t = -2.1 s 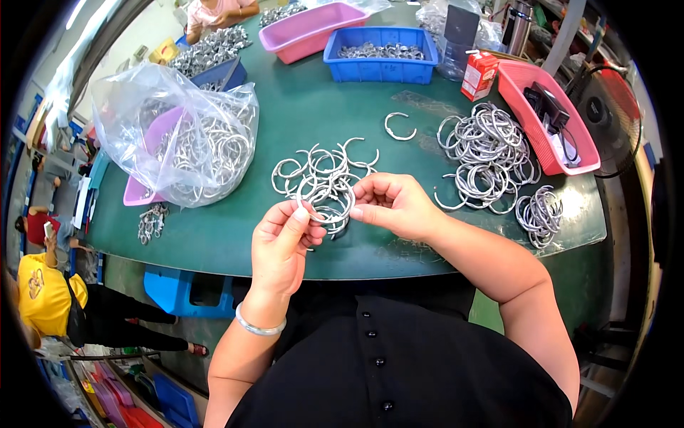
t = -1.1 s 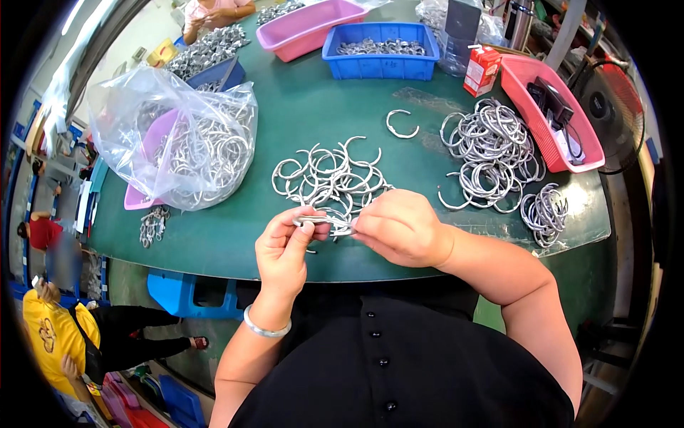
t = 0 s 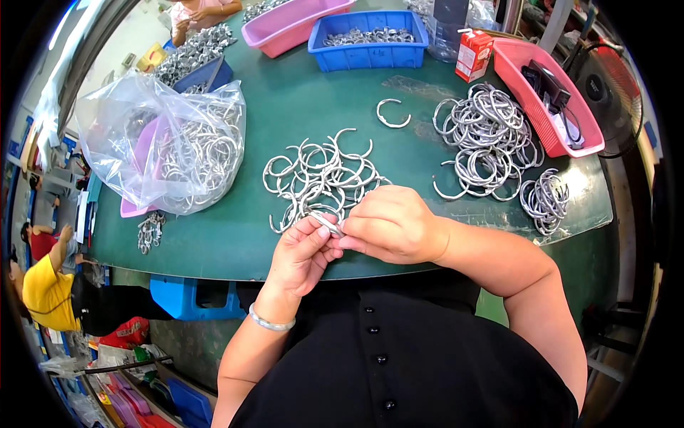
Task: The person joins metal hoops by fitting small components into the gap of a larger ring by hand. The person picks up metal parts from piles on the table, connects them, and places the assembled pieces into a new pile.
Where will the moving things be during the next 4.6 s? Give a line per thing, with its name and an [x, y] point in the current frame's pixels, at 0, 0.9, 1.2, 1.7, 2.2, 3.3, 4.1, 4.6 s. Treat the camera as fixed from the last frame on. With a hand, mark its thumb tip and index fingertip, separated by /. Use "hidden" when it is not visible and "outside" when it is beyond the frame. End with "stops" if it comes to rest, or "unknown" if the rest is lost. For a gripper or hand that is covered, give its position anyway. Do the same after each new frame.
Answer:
open silver metal hoop: [326, 224] [333, 225] [336, 218] [322, 210] [321, 210] [281, 175] [286, 160] [328, 196]
left hand: [322, 228]/[332, 218] [304, 243]/[301, 229] [314, 239]/[310, 228] [290, 213]/[298, 209] [287, 212]/[297, 214] [287, 190]/[287, 180] [276, 177]/[279, 172] [317, 209]/[323, 202]
right hand: [348, 243]/[351, 225] [351, 221]/[352, 206] [349, 221]/[349, 203] [352, 234]/[346, 211] [348, 234]/[349, 215] [367, 184]/[359, 175] [363, 187]/[358, 178] [353, 197]/[349, 195]

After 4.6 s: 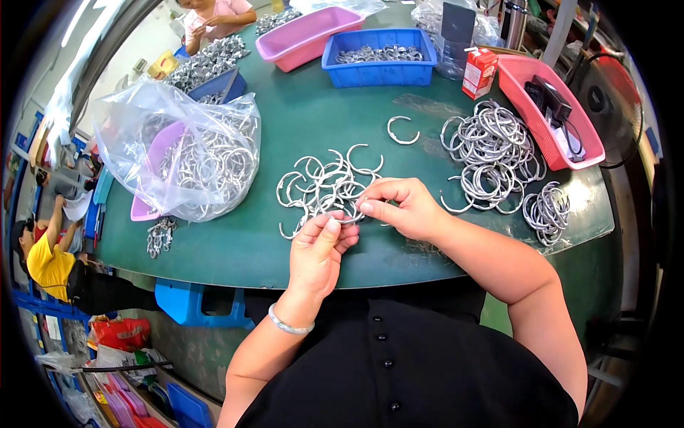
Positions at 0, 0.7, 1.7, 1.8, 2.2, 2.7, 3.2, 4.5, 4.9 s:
left hand: [330, 220]/[336, 214] [321, 223]/[333, 222] [322, 228]/[332, 223] [322, 229]/[332, 224] [332, 236]/[339, 230] [322, 224]/[333, 226] [314, 220]/[328, 223] [312, 220]/[325, 219] [315, 221]/[326, 216]
right hand: [366, 209]/[361, 207] [368, 198]/[362, 209] [367, 224]/[357, 211] [367, 225]/[357, 211] [367, 229]/[359, 213] [368, 226]/[362, 217] stops

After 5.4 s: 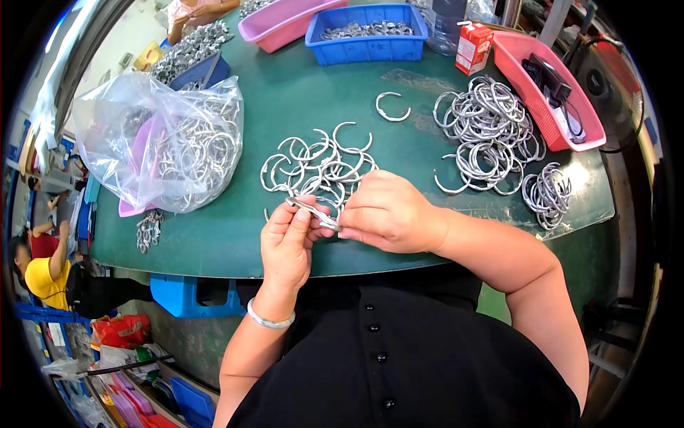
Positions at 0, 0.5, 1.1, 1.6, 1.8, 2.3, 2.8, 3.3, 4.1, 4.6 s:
open silver metal hoop: [314, 213] [308, 228] [327, 227] [326, 195] [325, 195] [322, 190] [321, 191] [279, 200] hidden hidden
left hand: [302, 209]/[310, 198] [313, 210]/[324, 205] [324, 211]/[330, 211] [313, 207]/[319, 201] [313, 208]/[320, 202] [306, 205]/[314, 203] [303, 205]/[312, 207] [280, 220]/[285, 218] [125, 155]/[118, 145] [242, 210]/[241, 195]
right hand: [348, 233]/[347, 221] [346, 242]/[349, 224] [348, 247]/[359, 230] [353, 192]/[351, 203] [354, 187]/[347, 200] [353, 185]/[348, 203] [354, 185]/[349, 202] [368, 161]/[363, 162] [369, 180]/[355, 167] [374, 149]/[369, 140]

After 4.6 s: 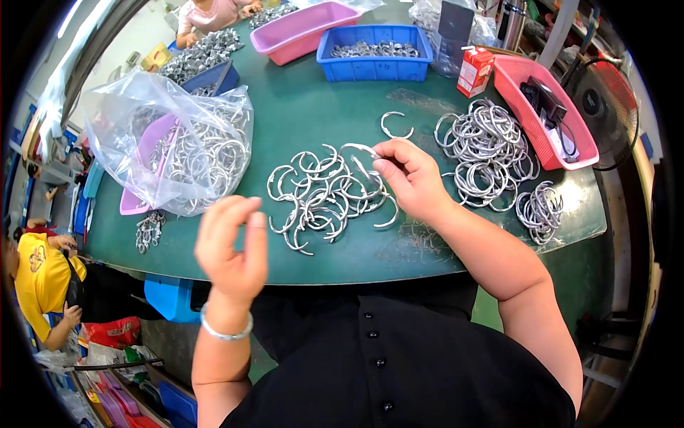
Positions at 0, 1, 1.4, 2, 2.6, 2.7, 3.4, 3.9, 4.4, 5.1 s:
open silver metal hoop: [362, 160] [366, 174] [368, 181] [352, 191] [338, 196] [337, 197] [466, 114] [510, 127] hidden hidden
open silver metal hoop: hidden hidden hidden hidden hidden hidden hidden hidden [376, 193] [386, 176]
left hand: [254, 214]/[254, 200] [342, 233]/[348, 225] [345, 235]/[352, 228] [346, 231]/[356, 224] [318, 213]/[329, 216] [316, 214]/[328, 217] [310, 231]/[319, 226] [280, 249]/[285, 243] [274, 247]/[277, 240] [282, 247]/[284, 239]
right hand: [378, 165]/[375, 156] [379, 169]/[375, 171] [378, 173]/[375, 174] [372, 188]/[371, 190] [363, 201]/[356, 208] [363, 199]/[357, 207] [468, 122]/[467, 127] [515, 122]/[519, 132] [395, 209]/[391, 190] [401, 173]/[401, 168]

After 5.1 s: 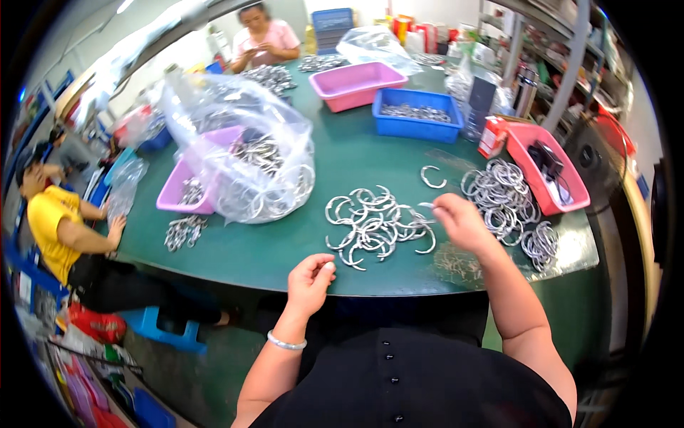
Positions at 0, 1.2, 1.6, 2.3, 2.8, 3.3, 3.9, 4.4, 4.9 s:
open silver metal hoop: [426, 212] [430, 219] [435, 225] [414, 238] [369, 269] [364, 266] [346, 271] [349, 264] [339, 264]
left hand: [331, 264]/[333, 258] [323, 252]/[319, 241] [322, 254]/[320, 244] [313, 257]/[313, 249] [348, 282]/[356, 279] [336, 270]/[347, 274] [345, 279]/[350, 270] [322, 270]/[334, 269] [311, 269]/[323, 270]
right hand: [439, 210]/[438, 206] [438, 204]/[434, 207] [444, 205]/[439, 211] [427, 228]/[419, 229] [391, 269]/[385, 265] [393, 272]/[381, 265] [364, 291]/[359, 281] [386, 263]/[377, 256] [374, 268]/[365, 260]

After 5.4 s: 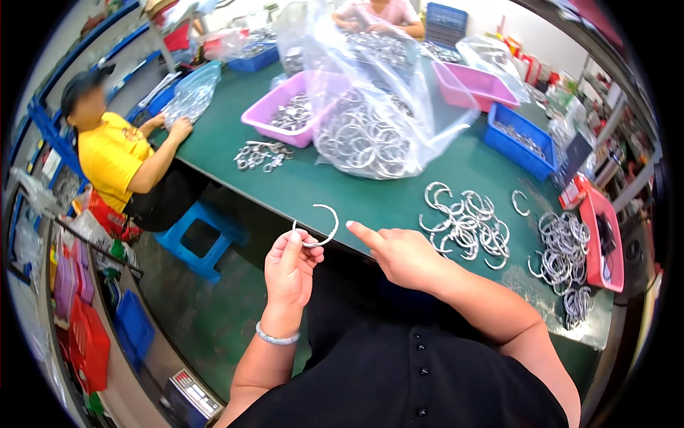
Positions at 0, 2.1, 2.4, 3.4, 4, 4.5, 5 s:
open silver metal hoop: hidden hidden hidden hidden [588, 243] [582, 210] [521, 229]
open silver metal hoop: [316, 226] [255, 245] [251, 244] hidden hidden hidden hidden
left hand: [294, 235]/[303, 235] [239, 253]/[248, 251] [235, 252]/[243, 250] [270, 236]/[276, 232] [310, 234]/[314, 231] [324, 249]/[326, 245] [311, 231]/[311, 222]
right hand: [381, 255]/[355, 228] [301, 244]/[277, 235] [297, 244]/[273, 235] [399, 276]/[390, 260] [594, 241]/[594, 235] [591, 215]/[589, 220] [528, 226]/[524, 224]

